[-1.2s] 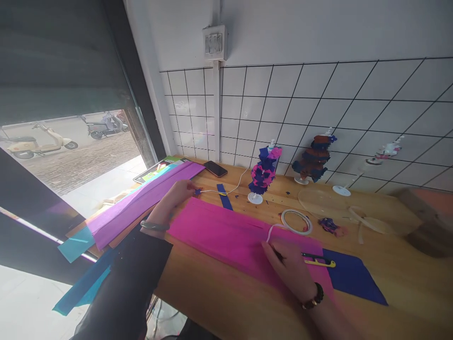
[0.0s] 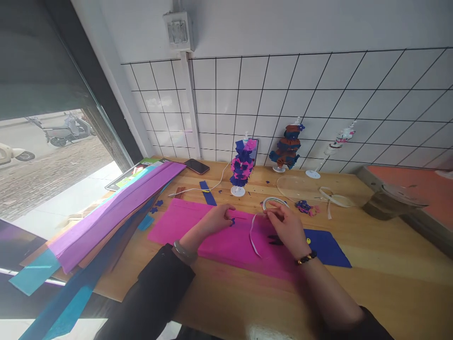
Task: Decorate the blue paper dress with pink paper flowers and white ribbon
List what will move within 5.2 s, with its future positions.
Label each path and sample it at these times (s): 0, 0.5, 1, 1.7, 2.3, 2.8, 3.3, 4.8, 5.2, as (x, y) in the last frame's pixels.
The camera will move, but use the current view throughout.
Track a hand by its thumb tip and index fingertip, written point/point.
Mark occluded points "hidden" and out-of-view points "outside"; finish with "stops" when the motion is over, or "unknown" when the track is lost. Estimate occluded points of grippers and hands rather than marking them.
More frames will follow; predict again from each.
white tape strip: (251, 234) (254, 235) (268, 235) (263, 241) (259, 246) (257, 245) (278, 239) (266, 220) (267, 220)
small blue paper flower: (232, 222) (231, 220) (241, 209) stops
left hand: (231, 223)/(236, 211) (231, 220)/(231, 201) (270, 218)/(277, 227) (268, 220)/(268, 217) (272, 225)/(273, 221) (273, 226)/(270, 222) (267, 216)/(270, 219) (264, 213)/(265, 221) (264, 214)/(263, 217)
right hand: (268, 213)/(267, 204) (257, 221)/(251, 208) (270, 223)/(273, 219) (266, 228)/(266, 226) (273, 223)/(268, 222) (273, 217)/(271, 221) (271, 217)/(268, 221) (268, 223)/(265, 213) (268, 223)/(265, 215)

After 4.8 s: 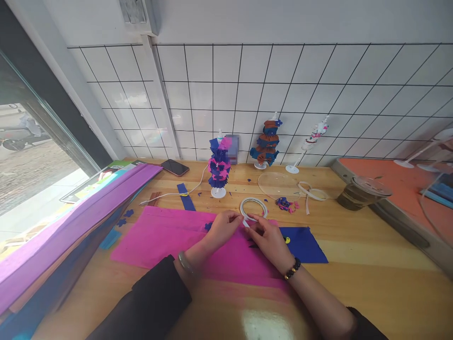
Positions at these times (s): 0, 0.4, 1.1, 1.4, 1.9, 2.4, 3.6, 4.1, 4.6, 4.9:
white tape strip: (246, 224) (247, 223) (245, 226) (244, 226) (250, 252) (253, 256) (249, 258) (249, 258) (237, 260) (237, 260)
black and yellow thread snips: (256, 244) (256, 244) (256, 244) (258, 244) (262, 243) (274, 238) (251, 222) (251, 222) (250, 227) (248, 230)
left hand: (244, 217)/(246, 224) (243, 218)/(243, 221) (243, 215)/(243, 216) (245, 222)/(244, 218) (244, 223)/(244, 213) (241, 225)/(241, 207) (243, 228)/(243, 203) (245, 228)/(242, 202) (244, 228)/(238, 200) (245, 228)/(236, 198)
right hand: (247, 228)/(245, 216) (248, 227)/(246, 218) (247, 229)/(242, 225) (247, 230)/(242, 226) (270, 245)/(261, 241) (289, 248)/(273, 237) (252, 220)/(257, 230) (252, 223)/(254, 229) (257, 229)/(256, 229) (254, 233)/(253, 226)

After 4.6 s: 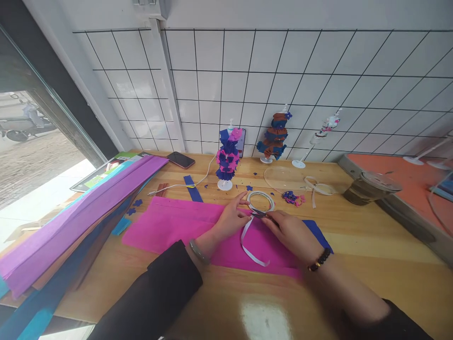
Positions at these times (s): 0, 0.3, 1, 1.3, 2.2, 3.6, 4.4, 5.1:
white tape strip: (244, 248) (244, 248) (254, 243) stops
small blue paper flower: (249, 188) (249, 188) (249, 188) (250, 187) (246, 200) (242, 202) stops
black and yellow thread snips: (263, 214) (261, 217) (269, 234) stops
left hand: (251, 219)/(246, 191) (252, 218)/(244, 190) (237, 207)/(234, 186) (236, 209)/(238, 193) (247, 206)/(247, 202) (241, 201)/(240, 203) stops
right hand: (265, 219)/(263, 219) (262, 223)/(260, 217) (260, 188)/(257, 187) (247, 181)/(246, 179) (247, 204)/(246, 191) (252, 205)/(245, 194) (256, 201)/(254, 189) (255, 206)/(246, 193)

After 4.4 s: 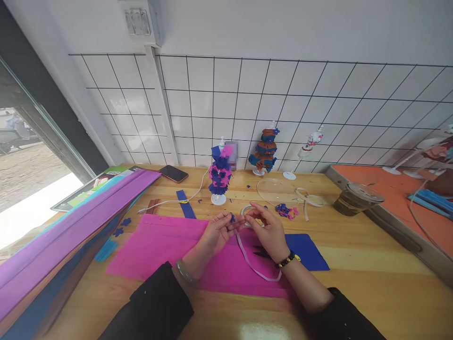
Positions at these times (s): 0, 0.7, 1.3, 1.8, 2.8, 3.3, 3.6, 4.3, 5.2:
small blue paper flower: (232, 218) (233, 220) (237, 225) (242, 229) (233, 214) (200, 161) (202, 150) (207, 150) (210, 150)
left hand: (233, 216)/(230, 219) (233, 218)/(231, 221) (236, 222)/(236, 226) (240, 227)/(245, 230) (234, 218)/(233, 215) (198, 162)/(200, 162) (201, 152)/(203, 151) (204, 151)/(207, 149) (206, 151)/(210, 149)
right hand: (249, 217)/(248, 205) (249, 223)/(240, 210) (250, 220)/(243, 213) (256, 214)/(252, 207) (250, 212)/(254, 198) (233, 163)/(242, 149) (227, 157)/(227, 137) (227, 160)/(213, 142) (231, 156)/(223, 163)

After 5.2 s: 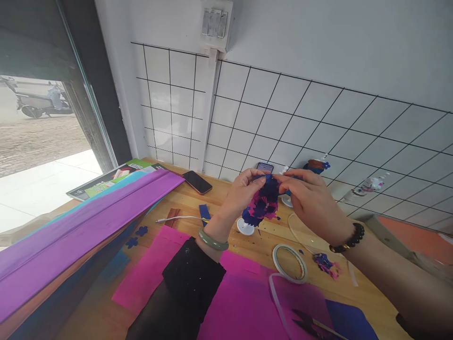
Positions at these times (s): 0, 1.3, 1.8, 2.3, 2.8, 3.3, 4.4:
right hand: (294, 191)/(280, 195) (292, 192)/(276, 193) (281, 202)/(277, 199) (296, 199)/(284, 206) (299, 192)/(291, 198) (297, 204)/(302, 212) (300, 173)/(294, 167)

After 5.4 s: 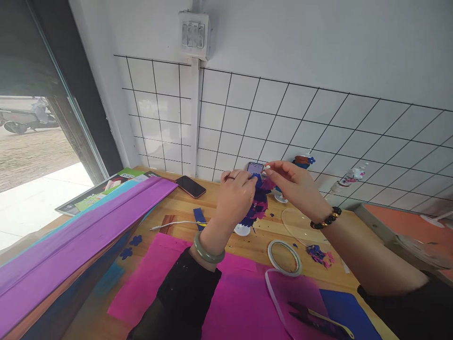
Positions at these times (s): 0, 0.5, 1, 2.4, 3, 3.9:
right hand: (267, 171)/(264, 169) (259, 180)/(263, 169) stops

